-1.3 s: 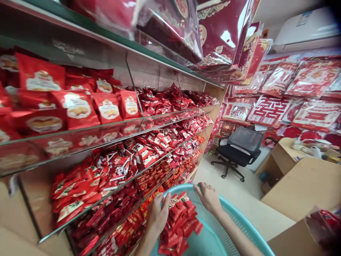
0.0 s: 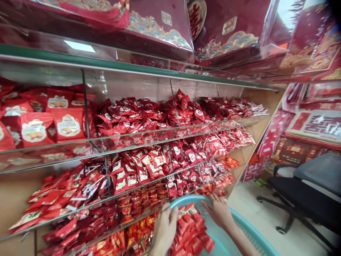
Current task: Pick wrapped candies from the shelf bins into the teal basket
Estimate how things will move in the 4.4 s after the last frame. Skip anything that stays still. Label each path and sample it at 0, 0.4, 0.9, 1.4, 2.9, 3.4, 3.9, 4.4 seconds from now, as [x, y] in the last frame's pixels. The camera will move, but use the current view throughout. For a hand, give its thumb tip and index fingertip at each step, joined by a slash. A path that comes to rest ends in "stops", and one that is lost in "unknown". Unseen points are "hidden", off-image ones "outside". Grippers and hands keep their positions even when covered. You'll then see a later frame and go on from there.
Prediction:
teal plastic basket: [214, 236] [207, 228] [211, 226] [221, 216] [229, 215] [230, 211] [222, 207] [224, 208]
dark red wrapped candy: hidden hidden hidden hidden hidden hidden [211, 141] [213, 157]
left hand: [176, 207]/[178, 210] [176, 201]/[180, 208] [178, 200]/[179, 207] [191, 185]/[186, 182] [194, 182]/[189, 186] [197, 180]/[193, 186] stops
right hand: [204, 200]/[207, 196] [206, 202]/[211, 196] [206, 200]/[210, 193] [212, 189]/[214, 183] [210, 187]/[206, 176] [217, 181]/[211, 175] [210, 149]/[205, 149] [211, 159]/[209, 157]

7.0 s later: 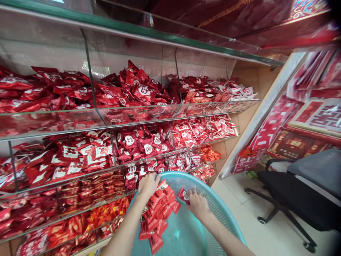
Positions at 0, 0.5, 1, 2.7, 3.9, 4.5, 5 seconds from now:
teal plastic basket: [185, 220] [186, 212] [185, 209] [184, 217] [185, 217] [187, 210] [185, 208]
dark red wrapped candy: hidden hidden [157, 143] [182, 190] [180, 193] [182, 197] [183, 197]
right hand: [191, 203]/[190, 192] [186, 194]/[187, 187] [157, 150]/[161, 148] [182, 187]/[185, 188] [185, 195]/[184, 189] [182, 188]/[184, 180] [152, 142]/[147, 140]

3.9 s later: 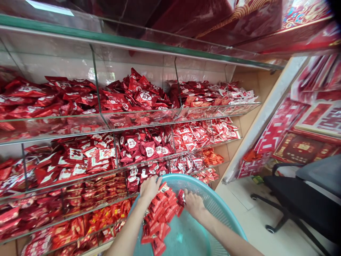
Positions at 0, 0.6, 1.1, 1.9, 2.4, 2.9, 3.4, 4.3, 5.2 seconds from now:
teal plastic basket: [186, 222] [188, 215] [186, 213] [189, 221] [187, 220] [188, 220] [188, 215] [186, 212] [187, 217]
dark red wrapped candy: hidden hidden [149, 142] [173, 148] [183, 189] [182, 193] [181, 197] stops
dark red wrapped candy: hidden hidden hidden hidden [159, 150] [159, 150] [159, 150] [158, 151] [167, 160]
right hand: [186, 199]/[185, 193] [184, 191]/[186, 184] [153, 145]/[148, 144] [178, 154]/[171, 146] [192, 187]/[186, 187] [189, 192]/[185, 189] [190, 186]/[188, 187] [159, 154]/[164, 157] [175, 163]/[178, 167]

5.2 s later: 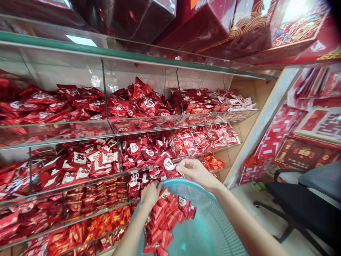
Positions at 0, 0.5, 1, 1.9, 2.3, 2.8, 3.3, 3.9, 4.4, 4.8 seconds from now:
dark red wrapped candy: [168, 165] [183, 195] [182, 199] [181, 203] stops
dark red wrapped candy: hidden hidden hidden hidden hidden hidden hidden [137, 145] [164, 156] [185, 193]
right hand: [177, 168]/[180, 172] [188, 196]/[195, 200] [186, 200]/[192, 205] [183, 211]/[182, 200] [186, 210]/[186, 209] [187, 201]/[186, 197] [135, 153]/[133, 143] [134, 150]/[134, 140] [167, 159]/[167, 154] [188, 189]/[193, 196]

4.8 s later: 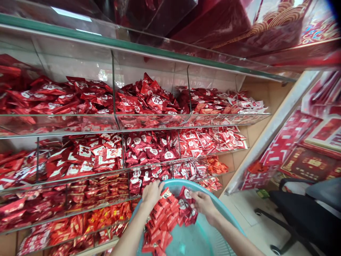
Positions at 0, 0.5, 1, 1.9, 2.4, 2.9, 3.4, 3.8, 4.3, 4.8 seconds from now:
teal plastic basket: [190, 225] [190, 224] [190, 221] [188, 218] [190, 225] stops
dark red wrapped candy: [186, 194] [183, 199] [180, 198] stops
dark red wrapped candy: hidden hidden hidden [154, 150] [163, 149] [194, 197] [191, 200] [190, 198] [192, 201] [192, 203]
right hand: [190, 191]/[195, 198] [186, 195]/[189, 198] [184, 183]/[185, 187] [153, 158]/[148, 146] [162, 160]/[163, 143] [194, 202]/[194, 194] [194, 205]/[194, 195] [191, 202]/[192, 194] [193, 203]/[192, 196] [193, 207]/[191, 199]

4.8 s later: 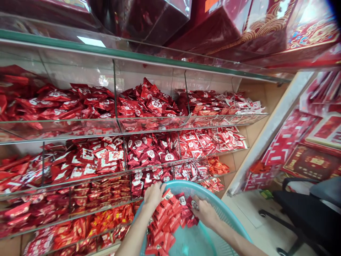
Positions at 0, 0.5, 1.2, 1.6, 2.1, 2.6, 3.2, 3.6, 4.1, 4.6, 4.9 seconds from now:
dark red wrapped candy: hidden hidden hidden [151, 153] [150, 158] [178, 187] [173, 188] stops
left hand: [165, 184]/[162, 188] [164, 184]/[161, 187] [164, 184]/[161, 188] [165, 184]/[161, 187] [165, 183]/[162, 188] [164, 184]/[161, 188] [167, 188]/[167, 192] [166, 185]/[165, 192] [168, 186]/[167, 193] [169, 184]/[169, 188] [169, 183]/[167, 187]
right hand: [195, 208]/[192, 200] [166, 170]/[162, 168] [147, 154]/[147, 156] [150, 154]/[150, 156] [158, 159]/[157, 160] [184, 190]/[184, 194] [179, 192]/[178, 195] [179, 193]/[180, 199] [183, 189]/[182, 192] [180, 191]/[182, 196] [181, 190]/[183, 196]

